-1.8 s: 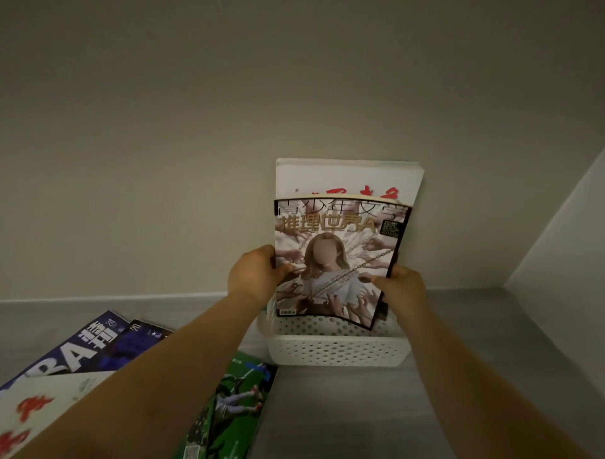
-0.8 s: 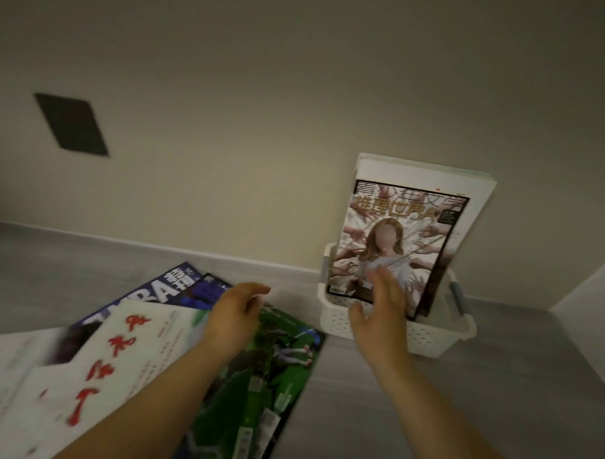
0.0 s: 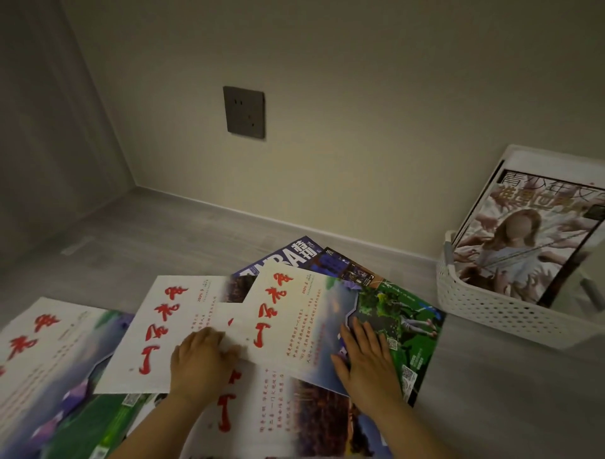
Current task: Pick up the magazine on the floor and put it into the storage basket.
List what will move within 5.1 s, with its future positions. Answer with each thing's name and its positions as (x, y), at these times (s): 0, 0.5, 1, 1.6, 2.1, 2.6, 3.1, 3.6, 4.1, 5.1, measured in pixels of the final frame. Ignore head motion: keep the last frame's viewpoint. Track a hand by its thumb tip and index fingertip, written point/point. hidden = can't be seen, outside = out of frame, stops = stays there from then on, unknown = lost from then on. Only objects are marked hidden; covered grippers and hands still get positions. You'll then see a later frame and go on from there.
white magazine with red title and green landscape: (304, 324) (309, 326) (366, 281) (560, 191) (565, 238) (538, 236) (532, 231) (540, 229) stops
white magazine with red title and autumn forest: (279, 402) (279, 402) (279, 402) (279, 402) (279, 402) (279, 402) (279, 402) (279, 402) (279, 402) (273, 367)
left hand: (235, 339)/(222, 324) (266, 329)/(267, 318) (316, 273)/(327, 261) (488, 153)/(494, 137) (520, 193)/(516, 191) (502, 188)/(488, 182) (485, 199)/(478, 198) (432, 252)/(434, 242) (249, 343)/(244, 320) (213, 336)/(221, 323)
right hand: (332, 347)/(341, 315) (335, 351)/(346, 322) (408, 298)/(429, 264) outside/(597, 250) outside (578, 275)/(572, 268) (572, 269)/(575, 251) (583, 293)/(571, 278) (341, 329)/(353, 291) (296, 350)/(313, 315)

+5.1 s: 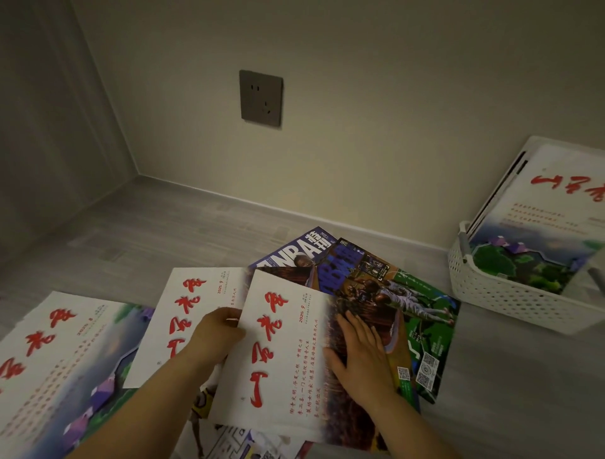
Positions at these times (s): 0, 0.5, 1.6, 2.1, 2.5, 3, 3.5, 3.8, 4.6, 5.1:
white magazine with red title and autumn forest: (307, 358) (354, 321) (569, 219) (544, 229) (539, 224) (546, 223) stops
white magazine with red title and autumn forest: (208, 303) (208, 303) (208, 303) (208, 303) (208, 303) (208, 303) (208, 303) (208, 303) (250, 314) (279, 275)
left hand: (242, 328)/(247, 315) (313, 246)/(333, 243) (516, 205)/(510, 203) (503, 207)/(491, 194) (504, 202)/(502, 189) (486, 218)/(477, 202) (307, 322)/(311, 309) (233, 347)/(203, 317) (154, 307)/(157, 301) (227, 254)/(227, 240)
right hand: (323, 340)/(337, 305) (411, 279)/(404, 267) outside (596, 251)/(604, 236) (576, 249)/(591, 231) outside (447, 300)/(452, 272) (330, 325)/(342, 288) (297, 335)/(301, 303) (330, 298)/(354, 260)

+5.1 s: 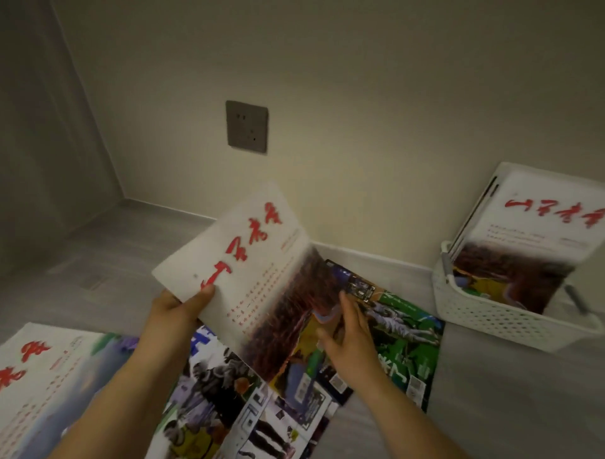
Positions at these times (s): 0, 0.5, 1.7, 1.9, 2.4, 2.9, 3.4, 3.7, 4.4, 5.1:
white magazine with red title and autumn forest: (265, 298) (448, 252) (534, 250) (533, 246) (528, 245) (533, 243) stops
NBA magazine with green basketball court cover: (388, 331) (388, 331) (388, 331) (388, 331) (388, 331) (388, 331) (351, 334) (352, 332) (383, 285) (526, 213)
left hand: (208, 282)/(209, 268) (417, 197)/(435, 189) (493, 215)/(485, 209) (491, 211)/(481, 205) (490, 214)/(488, 201) (438, 271)/(432, 265) (281, 325)/(269, 306) (294, 310)/(279, 302) (342, 269)/(357, 258) (495, 156)/(510, 145)
right hand: (314, 324)/(338, 284) (498, 269)/(494, 251) (577, 266)/(572, 257) (579, 261)/(572, 254) (562, 255)/(573, 239) (548, 291)/(569, 270) (377, 350)/(387, 325) (378, 350)/(386, 326) (421, 326)/(449, 300) (576, 287)/(568, 280)

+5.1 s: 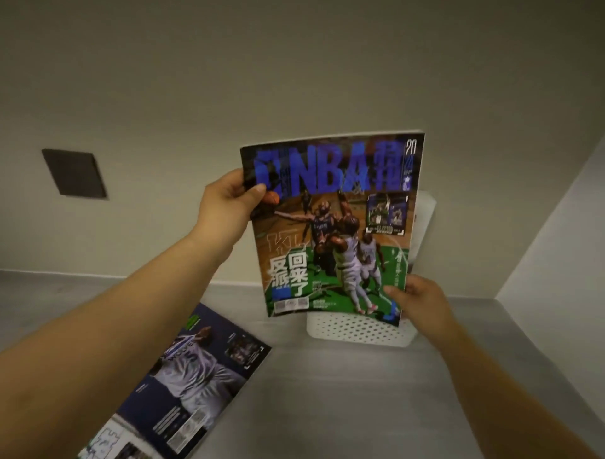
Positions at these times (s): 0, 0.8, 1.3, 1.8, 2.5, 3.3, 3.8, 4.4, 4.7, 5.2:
NBA magazine with green basketball court cover: (333, 227) (364, 256) (364, 263) (365, 260) (390, 253) stops
dark blue NBA magazine with Wolves player: (189, 374) (189, 374) (189, 374) (189, 374) (189, 374) (221, 360) (213, 323) (294, 278) (335, 262) (369, 238)
left hand: (263, 183)/(271, 172) (332, 219)/(336, 215) (333, 219)/(330, 217) (340, 235)/(330, 221) (100, 421)/(85, 397) (118, 344)/(117, 335) (119, 317)/(123, 291) (224, 278)/(238, 249) (288, 252)/(304, 232) (337, 227)/(338, 213)
right hand: (382, 288)/(376, 282) (403, 291)/(400, 290) (412, 256)/(410, 246) (403, 252)/(410, 235) (230, 369)/(232, 349) (187, 400)/(215, 362) (238, 358)/(272, 325) (331, 349)/(335, 309) (375, 330)/(371, 310) (415, 279)/(417, 277)

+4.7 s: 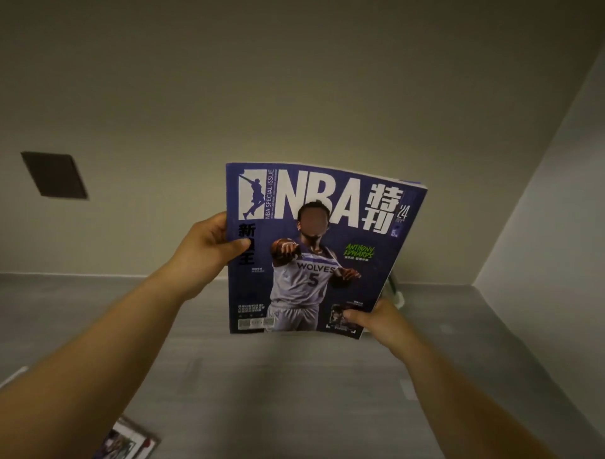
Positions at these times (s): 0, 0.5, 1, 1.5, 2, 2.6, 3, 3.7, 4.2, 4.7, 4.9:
dark blue NBA magazine with Wolves player: (312, 254) (351, 228) (340, 251) (339, 252) (341, 252) (350, 246) stops
white NBA magazine with several players: (118, 443) (118, 443) (118, 443) (118, 443) (118, 443) (118, 443) (118, 443) (118, 443) outside (166, 410) (199, 395)
left hand: (249, 240)/(260, 219) (304, 217)/(306, 204) (301, 242)/(301, 234) (308, 234)/(299, 218) (305, 241)/(292, 223) (97, 402)/(105, 384) outside outside outside (19, 420)/(3, 391) (86, 382)/(55, 367)
right hand: (342, 313)/(340, 295) (386, 266)/(388, 265) (377, 277)/(382, 261) (369, 253)/(380, 230) (373, 260)/(395, 235) (271, 337)/(261, 316) (79, 443)/(93, 400) (43, 439)/(113, 383) (97, 409)/(102, 404) (179, 375)/(164, 370) (222, 370)/(211, 367)

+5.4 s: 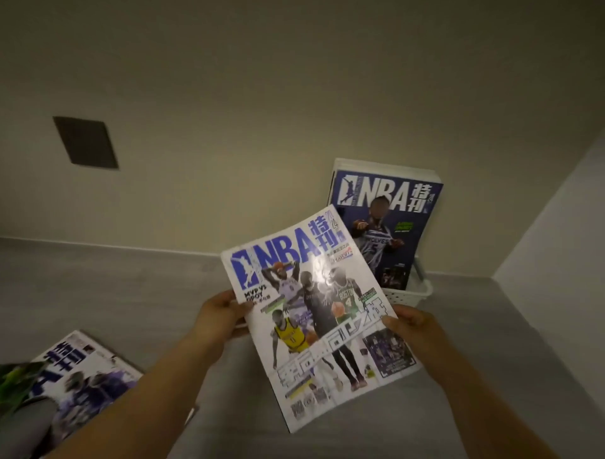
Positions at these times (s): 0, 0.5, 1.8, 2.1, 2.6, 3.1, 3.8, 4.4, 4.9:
white NBA magazine with several players: (317, 314) (390, 177) (375, 235) (373, 234) (375, 229) stops
white NBA magazine with large number 3: (95, 397) (95, 397) (95, 397) (95, 397) (95, 397) (95, 397) outside outside outside
left hand: (251, 303)/(254, 294) (330, 162)/(333, 149) (332, 213)/(320, 202) (334, 225)/(334, 206) (297, 263)/(294, 243) (50, 444)/(56, 419) (37, 421)/(8, 387) (95, 408)/(61, 355) (58, 429)/(37, 441)
right hand: (379, 316)/(372, 312) (428, 228)/(422, 217) (412, 253)/(419, 243) (400, 248)/(411, 228) (397, 277)/(412, 251) (184, 382)/(197, 337) outside/(131, 381) (134, 415)/(175, 362) (165, 418)/(205, 372)

